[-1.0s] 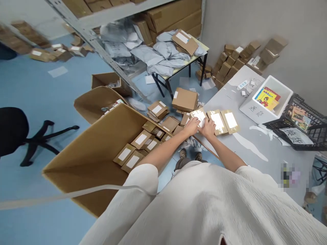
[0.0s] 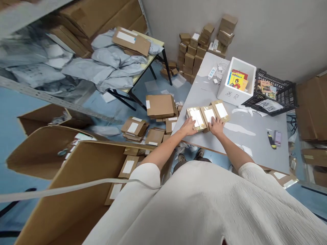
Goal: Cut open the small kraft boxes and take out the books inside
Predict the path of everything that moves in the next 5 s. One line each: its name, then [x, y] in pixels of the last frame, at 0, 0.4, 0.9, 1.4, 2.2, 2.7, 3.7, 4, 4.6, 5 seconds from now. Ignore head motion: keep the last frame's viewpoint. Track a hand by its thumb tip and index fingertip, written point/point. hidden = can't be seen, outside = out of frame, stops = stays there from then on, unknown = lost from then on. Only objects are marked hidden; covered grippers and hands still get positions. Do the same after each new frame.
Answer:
small kraft box: [196, 118] [206, 114] [206, 112] [195, 112] [190, 110] stops
small kraft box: [209, 115] [218, 115] [221, 116] [221, 116] [221, 116] [221, 115] [209, 114] [208, 115] [205, 114] [206, 113]
small kraft box: [221, 111] [221, 111] [221, 111] [221, 111] [221, 111] [221, 111] [221, 111] [221, 111] [221, 111] [234, 113]
left hand: [196, 132]/[195, 122] [203, 125]/[204, 116] [201, 123]/[205, 114] [188, 124]/[192, 116] [195, 121]/[198, 113] [216, 128]/[222, 121] [198, 120]/[197, 115] [194, 124]/[196, 118] [195, 121]/[197, 118] [212, 123]/[216, 119]
right hand: [209, 122]/[212, 117] [217, 120]/[220, 117] [212, 121]/[211, 117] [199, 126]/[199, 120] [210, 123]/[207, 120] [225, 125]/[224, 122] [209, 125]/[207, 120] [207, 128]/[208, 121] [208, 125]/[208, 121] [227, 122]/[226, 118]

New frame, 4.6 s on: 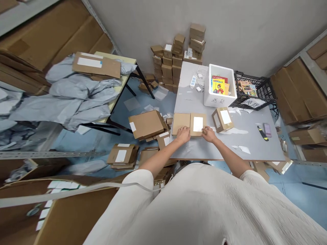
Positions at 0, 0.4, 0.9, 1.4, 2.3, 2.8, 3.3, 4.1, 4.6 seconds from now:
small kraft box: [223, 119] [223, 118] [223, 117] [220, 118] [213, 119] [215, 121] [213, 122] [213, 124] [232, 127]
left hand: [189, 134]/[191, 130] [207, 133]/[210, 127] [222, 135]/[224, 127] [210, 133]/[210, 123] [207, 139]/[211, 130] [209, 140]/[213, 132] [208, 140]/[212, 134] [217, 138]/[214, 132] [227, 137]/[227, 133]
right hand: [203, 135]/[202, 130] [221, 128]/[219, 124] [226, 131]/[225, 123] [217, 134]/[213, 126] [216, 132]/[216, 126] [216, 134]/[217, 126] [218, 134]/[215, 128] [218, 121]/[217, 115] [239, 131]/[241, 130]

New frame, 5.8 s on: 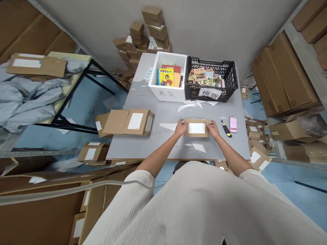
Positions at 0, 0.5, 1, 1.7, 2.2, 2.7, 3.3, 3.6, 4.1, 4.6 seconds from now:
small kraft box: [197, 128] [197, 131] [198, 130] [197, 132] [198, 132] [200, 127] [200, 128] [200, 127] [196, 126] [188, 122]
left hand: [187, 124]/[183, 120] [187, 128]/[185, 128] [189, 129]/[188, 121] [187, 133]/[185, 130] [188, 134]/[185, 123] [189, 123]/[187, 119] [188, 127]/[187, 125] [188, 126]/[188, 124] [183, 126]/[183, 123] [182, 124]/[183, 121]
right hand: [206, 124]/[210, 120] [208, 130]/[210, 131] [208, 130]/[212, 124] [208, 133]/[210, 132] unknown

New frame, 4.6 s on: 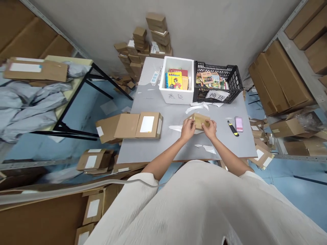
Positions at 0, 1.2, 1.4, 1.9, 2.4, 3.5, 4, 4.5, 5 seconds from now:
black and yellow utility knife: [233, 129] [233, 129] [233, 129] [233, 129] [233, 129] [228, 129] [228, 129] [208, 124] [204, 126]
left hand: [194, 124]/[195, 122] [212, 128]/[212, 123] [203, 126]/[202, 121] [192, 132]/[190, 126] [200, 136]/[202, 129] [198, 137]/[199, 129] [198, 138]/[200, 130] [198, 139]/[200, 129] [197, 141]/[199, 131]
right hand: [202, 124]/[205, 121] [216, 123]/[215, 119] [212, 126]/[212, 123] [211, 132]/[211, 128] [221, 134]/[221, 131] [227, 135]/[228, 131] [226, 128]/[227, 130] [211, 126]/[209, 124] [204, 127]/[203, 126]

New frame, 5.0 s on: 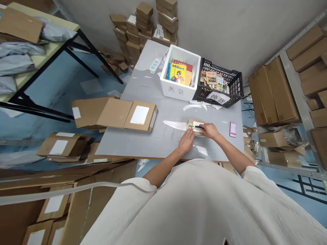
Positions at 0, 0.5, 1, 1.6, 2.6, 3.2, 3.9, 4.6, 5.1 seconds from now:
black and yellow utility knife: [202, 127] [202, 126] [202, 126] [205, 127] [224, 131] [223, 133] [219, 131] [222, 135] [223, 139]
left hand: [191, 141]/[195, 131] [191, 140]/[195, 131] [191, 140]/[195, 131] [191, 141]/[195, 130] [194, 138]/[195, 130] [202, 135]/[203, 129] stops
right hand: [201, 129]/[199, 127] [201, 128]/[199, 127] [201, 128]/[200, 127] [204, 129]/[203, 128] [224, 133]/[221, 132] [223, 136]/[220, 134] [220, 132]/[217, 132] [218, 136]/[218, 138] [218, 138]/[219, 140]

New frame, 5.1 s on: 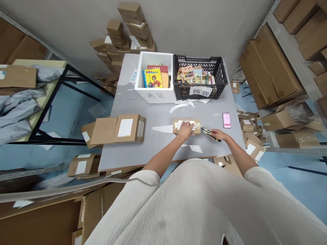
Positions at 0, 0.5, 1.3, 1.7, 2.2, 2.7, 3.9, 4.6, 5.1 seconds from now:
black and yellow utility knife: [211, 134] [211, 131] [208, 131] [208, 130] [209, 129] [208, 130] [194, 121] [201, 123] [201, 130]
left hand: [191, 134]/[194, 127] [191, 126]/[193, 119] [191, 126]/[193, 119] [190, 127]/[193, 120] [190, 128]/[193, 120] [190, 128]/[193, 120] [184, 133]/[184, 132] [194, 132]/[190, 122] [185, 137]/[191, 126]
right hand: [207, 133]/[211, 135] [210, 130]/[208, 130] [208, 132]/[206, 128] [208, 132]/[206, 128] [209, 131]/[206, 127] [208, 131]/[206, 127] [195, 124]/[195, 121] [200, 126]/[201, 125] [197, 127]/[199, 128]

